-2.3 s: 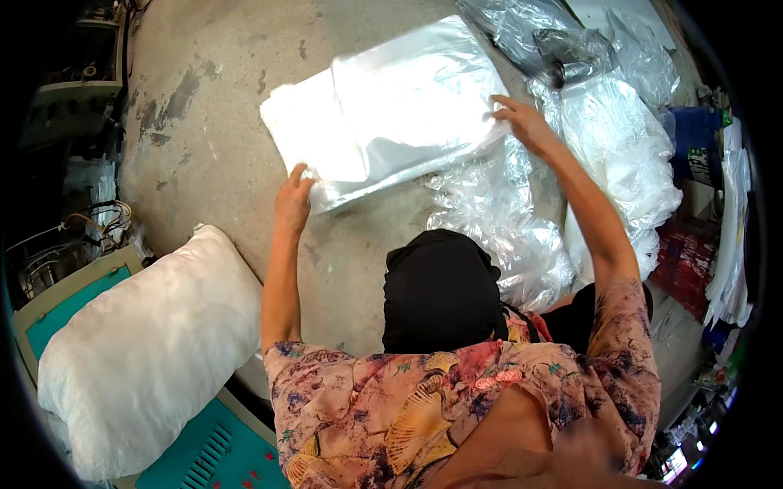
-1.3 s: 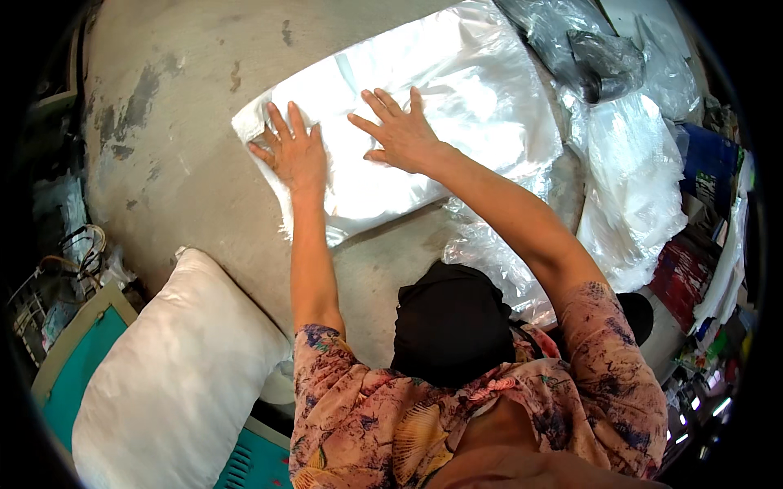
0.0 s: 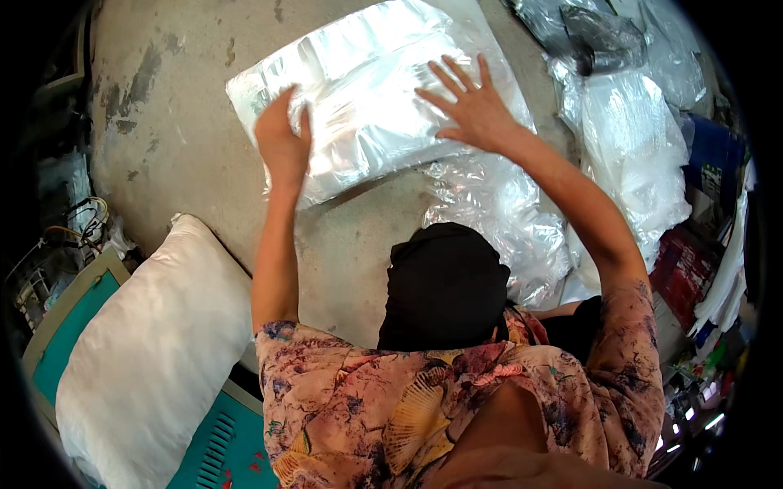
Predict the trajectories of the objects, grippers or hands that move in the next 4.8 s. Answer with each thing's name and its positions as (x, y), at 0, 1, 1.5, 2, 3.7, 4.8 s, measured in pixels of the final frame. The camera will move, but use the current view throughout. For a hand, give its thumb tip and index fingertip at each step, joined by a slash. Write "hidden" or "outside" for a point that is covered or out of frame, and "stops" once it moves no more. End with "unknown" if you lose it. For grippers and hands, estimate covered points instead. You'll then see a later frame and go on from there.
clear plastic bag: (626, 147) (626, 147) (626, 147) (626, 147) (626, 147) (618, 167)
left hand: (305, 111)/(294, 91) (345, 214)/(342, 204) (292, 111)/(279, 92) (279, 116)/(254, 100) (571, 180)/(576, 164) (624, 165)/(635, 151)
right hand: (442, 131)/(424, 86) (461, 168)/(457, 158) (448, 98)/(439, 71) (425, 107)/(424, 76) (601, 244)/(606, 205) (643, 203)/(671, 175)

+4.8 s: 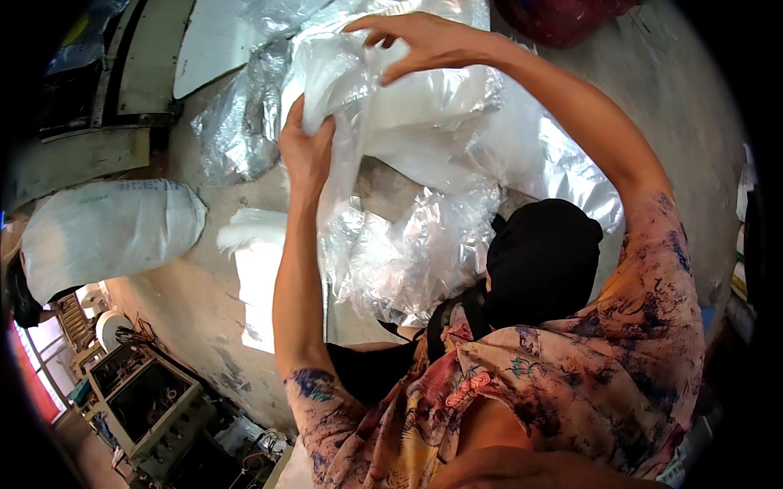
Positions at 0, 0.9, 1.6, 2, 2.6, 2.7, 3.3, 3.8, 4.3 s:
clear plastic bag: (340, 122) (241, 273) (256, 328) (256, 313) (249, 284) (266, 268) (280, 273) stops
left hand: (332, 119)/(320, 95) (188, 288)/(151, 227) (156, 386)/(135, 372) (133, 395)/(124, 383) (260, 380)/(262, 373) (290, 357)/(284, 350) (248, 330)/(236, 324) (275, 302)/(257, 304) (274, 302)/(256, 303)
right hand: (392, 82)/(349, 31) (268, 256)/(206, 240) (285, 318)/(262, 319) (394, 245)/(375, 236) (281, 157)/(262, 175) (306, 168)/(287, 184) (257, 247)/(232, 247) (279, 222)/(252, 211) (360, 195)/(338, 196)

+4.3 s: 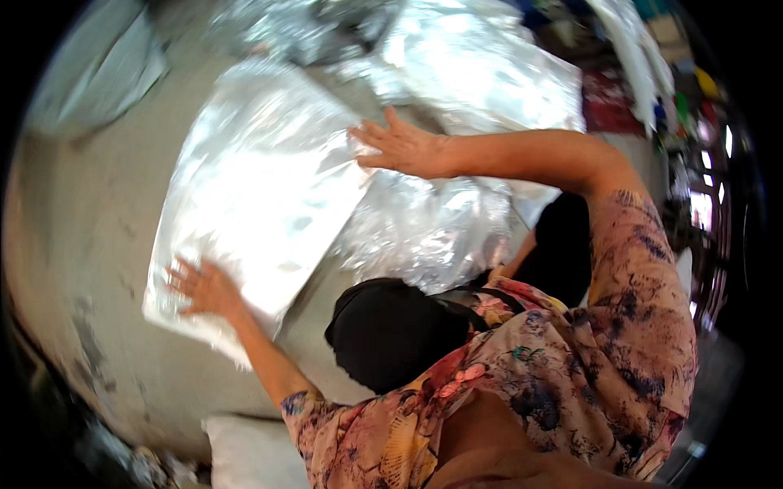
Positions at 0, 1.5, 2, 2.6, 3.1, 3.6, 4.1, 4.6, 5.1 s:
clear plastic bag: (471, 67) (526, 95) (539, 56) (447, 90) (178, 137) (243, 204) (258, 209) stops
left hand: (204, 256)/(179, 251) (552, 31)/(550, 26) unknown
right hand: (405, 161)/(377, 151) (599, 148)/(580, 101) (613, 111)/(629, 63) (548, 163)/(530, 145) outside (375, 118)/(346, 115) (270, 178)/(234, 156) (285, 171)/(255, 139) (523, 124)/(503, 104)

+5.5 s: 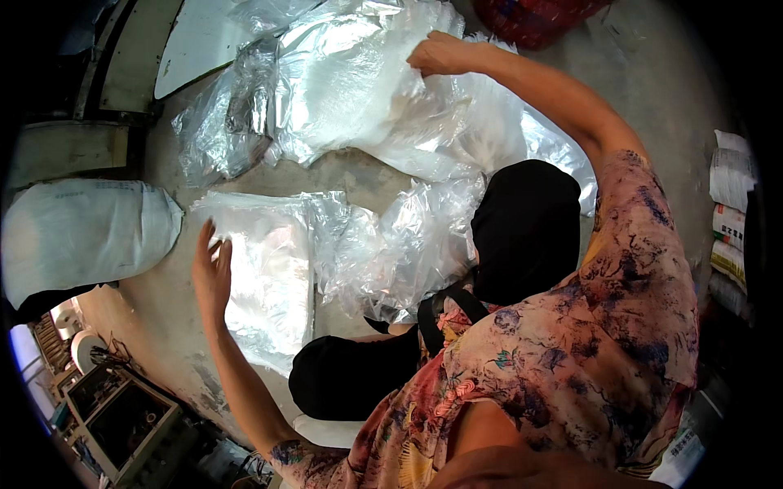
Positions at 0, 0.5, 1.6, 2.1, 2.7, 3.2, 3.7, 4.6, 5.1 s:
clear plastic bag: (361, 92) (409, 133) (348, 77) (329, 26) (281, 146) (210, 184) (251, 251) (257, 280) (261, 282)
left hand: (227, 243)/(210, 223) (379, 126)/(375, 112) (269, 93)/(268, 78) (272, 16)/outside unknown
right hand: (428, 76)/(424, 69) (405, 108)/(405, 98) (420, 27)/(414, 15) outside (276, 49)/(255, 45) (356, 189)/(313, 167) (305, 54)/(303, 45) (296, 174)/(277, 187) (245, 278)/(221, 276)

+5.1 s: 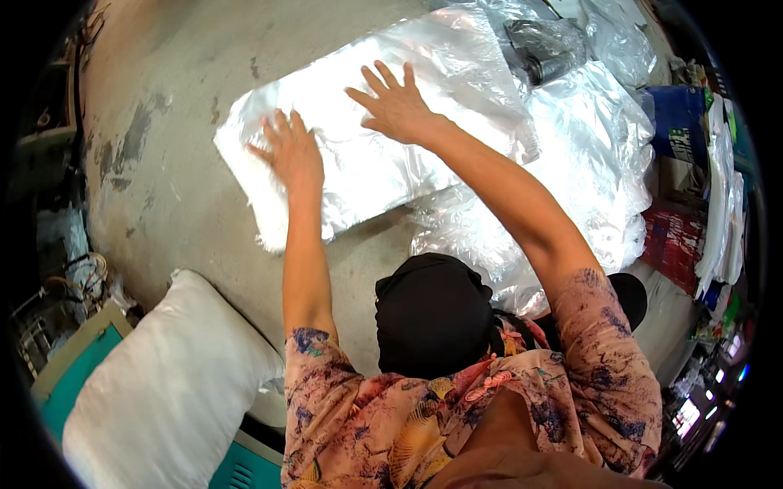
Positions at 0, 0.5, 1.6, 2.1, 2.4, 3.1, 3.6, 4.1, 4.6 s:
clear plastic bag: (585, 165) (585, 165) (581, 216) (668, 222) (657, 223) (502, 141) (384, 113) (378, 135) (378, 135)
left hand: (304, 134)/(293, 113) (304, 158)/(289, 134) (525, 133)/(541, 101) (671, 170)/(686, 172) (708, 145)/(717, 132) (258, 1)/(253, 3) (282, 221)/(295, 208) (322, 186)/(329, 152) (306, 139)/(285, 115)
right hand: (370, 120)/(353, 89) (432, 113)/(435, 77) (604, 214)/(601, 220) (673, 230)/(701, 202) (690, 199)/(678, 169) (646, 147)/(647, 144) (540, 120)/(515, 112) (466, 167)/(448, 129) (444, 105)/(436, 65)

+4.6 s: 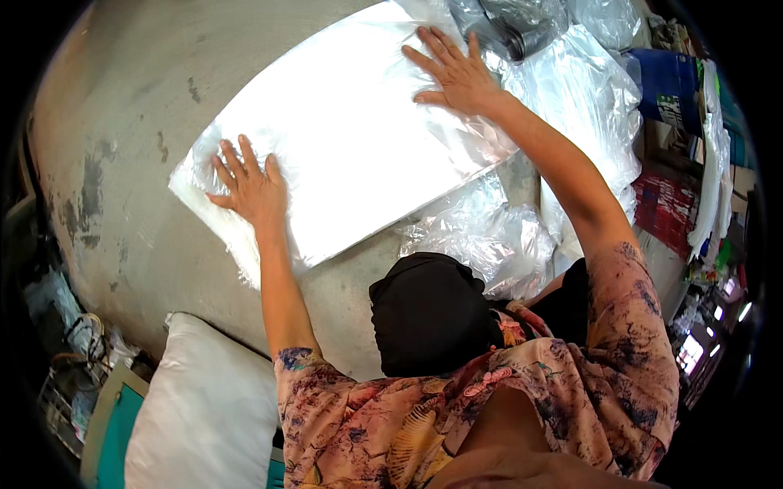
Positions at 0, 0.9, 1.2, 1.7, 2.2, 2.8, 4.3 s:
clear plastic bag: (581, 116) (581, 116) (581, 116) (576, 138) (588, 174) (580, 180) (589, 260)
left hand: (269, 157)/(240, 137) (188, 144)/(172, 133) (299, 92)/(292, 52) (543, 166)/(550, 150) (535, 164)/(537, 148) (533, 178)/(535, 164) (620, 295)/(648, 282)
right hand: (420, 94)/(406, 49) (583, 181)/(580, 165) (578, 181)/(568, 153) (579, 150)/(579, 143) (632, 176)/(612, 163) (574, 197)/(599, 177) (598, 272)/(596, 205)

